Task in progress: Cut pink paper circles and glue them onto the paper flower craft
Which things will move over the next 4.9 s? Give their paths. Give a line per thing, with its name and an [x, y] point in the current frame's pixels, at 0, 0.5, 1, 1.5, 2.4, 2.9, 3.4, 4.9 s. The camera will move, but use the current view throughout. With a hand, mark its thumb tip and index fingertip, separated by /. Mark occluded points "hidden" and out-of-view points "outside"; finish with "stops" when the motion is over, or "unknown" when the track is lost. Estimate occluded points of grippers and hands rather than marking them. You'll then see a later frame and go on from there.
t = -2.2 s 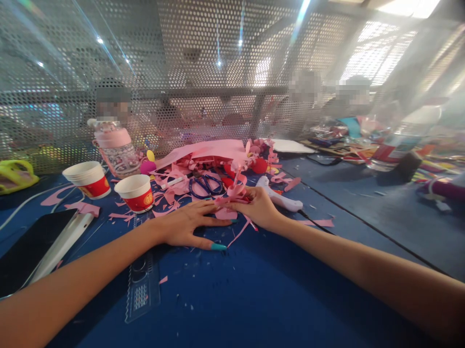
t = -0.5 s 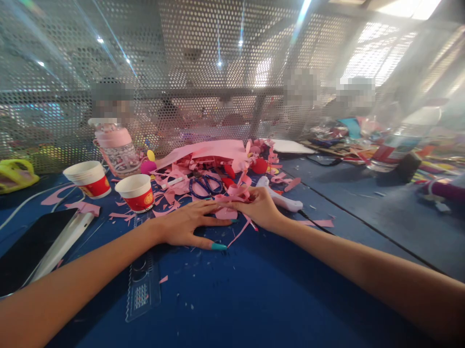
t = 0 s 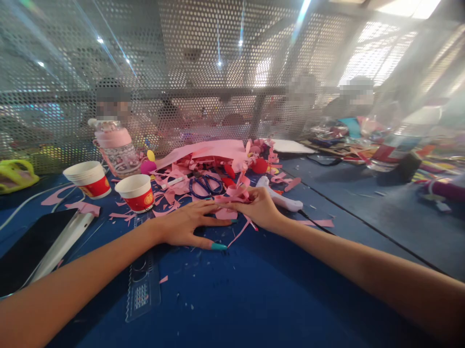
right hand: [224, 204]/[231, 208] [224, 204]/[233, 208] [224, 203]/[232, 207] [223, 201]/[226, 201] [224, 202]/[222, 201] [223, 205]/[220, 202] [224, 207]/[219, 203] [222, 208]/[225, 208]

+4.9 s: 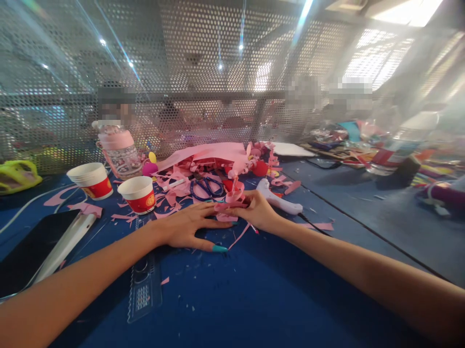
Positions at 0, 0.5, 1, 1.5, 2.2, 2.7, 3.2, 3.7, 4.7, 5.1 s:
pink paper flower craft: [235, 193] [240, 193] [250, 191] [249, 193] [249, 194] [250, 194] [253, 178] [251, 178] [253, 191] [248, 196]
left hand: [217, 252]/[233, 225] [216, 243]/[233, 218] [198, 186]/[214, 192] [207, 187]/[232, 198] [204, 187]/[230, 199] [204, 186]/[229, 198] [188, 179]/[212, 187] [222, 217]/[227, 215] [224, 233]/[234, 205] [223, 234]/[230, 214]
right hand: [224, 211]/[226, 210] [229, 201]/[225, 194] [233, 197]/[232, 195] [230, 200]/[232, 200] [231, 202]/[237, 203] [231, 202]/[236, 205] [239, 183]/[238, 178] [239, 184]/[239, 178] [229, 201]/[231, 197] [228, 204]/[230, 200]

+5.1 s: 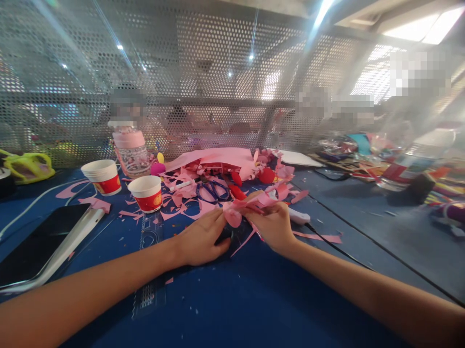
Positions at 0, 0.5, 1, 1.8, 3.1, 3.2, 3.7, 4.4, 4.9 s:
pink paper flower craft: [258, 202] [261, 200] [259, 200] [260, 195] [262, 187] stops
left hand: [229, 239]/[237, 219] [223, 225]/[242, 205] [225, 229]/[241, 203] unknown
right hand: [237, 209]/[239, 205] [239, 204]/[243, 205] [242, 202]/[241, 203] [242, 199]/[241, 197] [245, 194]/[243, 189] stops

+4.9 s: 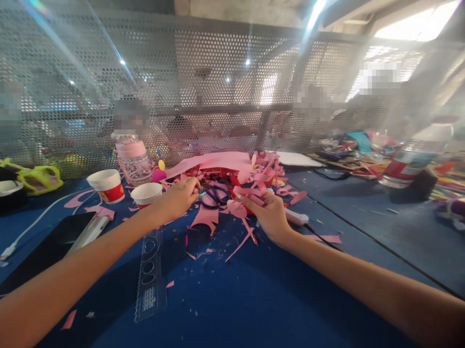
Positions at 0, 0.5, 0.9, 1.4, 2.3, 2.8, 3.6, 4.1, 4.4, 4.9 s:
left hand: [200, 196]/[201, 191] [198, 207]/[199, 210] [197, 201]/[197, 206] [198, 207]/[201, 207] [212, 199]/[215, 209] [206, 200]/[209, 208] [210, 201]/[215, 207] [218, 208]/[221, 213] [213, 203]/[224, 212] [206, 195]/[231, 214]
right hand: [239, 197]/[237, 191] [238, 196]/[238, 191] [241, 193]/[240, 189] [240, 192]/[239, 187] [244, 193]/[245, 195] [246, 191]/[245, 189] [246, 192]/[245, 189] [244, 192]/[244, 189] [240, 194]/[240, 193] [238, 194]/[241, 194]

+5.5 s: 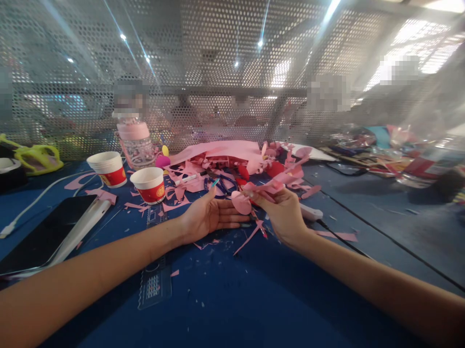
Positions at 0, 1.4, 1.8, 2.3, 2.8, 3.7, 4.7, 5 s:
left hand: [216, 184]/[246, 204] [215, 183]/[247, 204] [217, 182]/[246, 205] [216, 182]/[246, 205] [227, 189]/[236, 202] [231, 205]/[230, 190] [226, 197]/[221, 181] [218, 189]/[212, 175]
right hand: [247, 194]/[250, 189] [249, 189]/[250, 185] [244, 195]/[246, 191] [245, 194]/[246, 189] [256, 183]/[257, 178] [254, 184]/[252, 181] stops

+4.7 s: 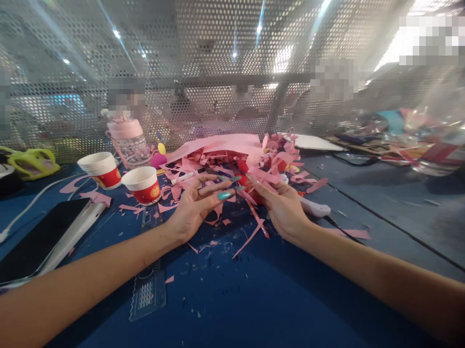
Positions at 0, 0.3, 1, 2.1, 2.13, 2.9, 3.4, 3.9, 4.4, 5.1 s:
pink paper flower craft: [267, 176] [266, 174] [265, 175] [262, 165] [262, 165] [263, 153] stops
left hand: [221, 196]/[216, 179] [213, 187]/[207, 172] [218, 192]/[212, 182] [225, 210]/[225, 167] [225, 210]/[224, 167] [217, 212]/[227, 170] [222, 222]/[234, 172] [224, 219]/[240, 176] [225, 220]/[244, 178] [226, 222]/[246, 180]
right hand: [253, 180]/[253, 178] [252, 180]/[252, 175] [251, 181]/[250, 177] [243, 189]/[248, 190] [242, 190]/[248, 191] [242, 208]/[239, 189] [242, 207]/[237, 202] [242, 213]/[231, 210] [244, 214]/[232, 215] [244, 216]/[231, 215]

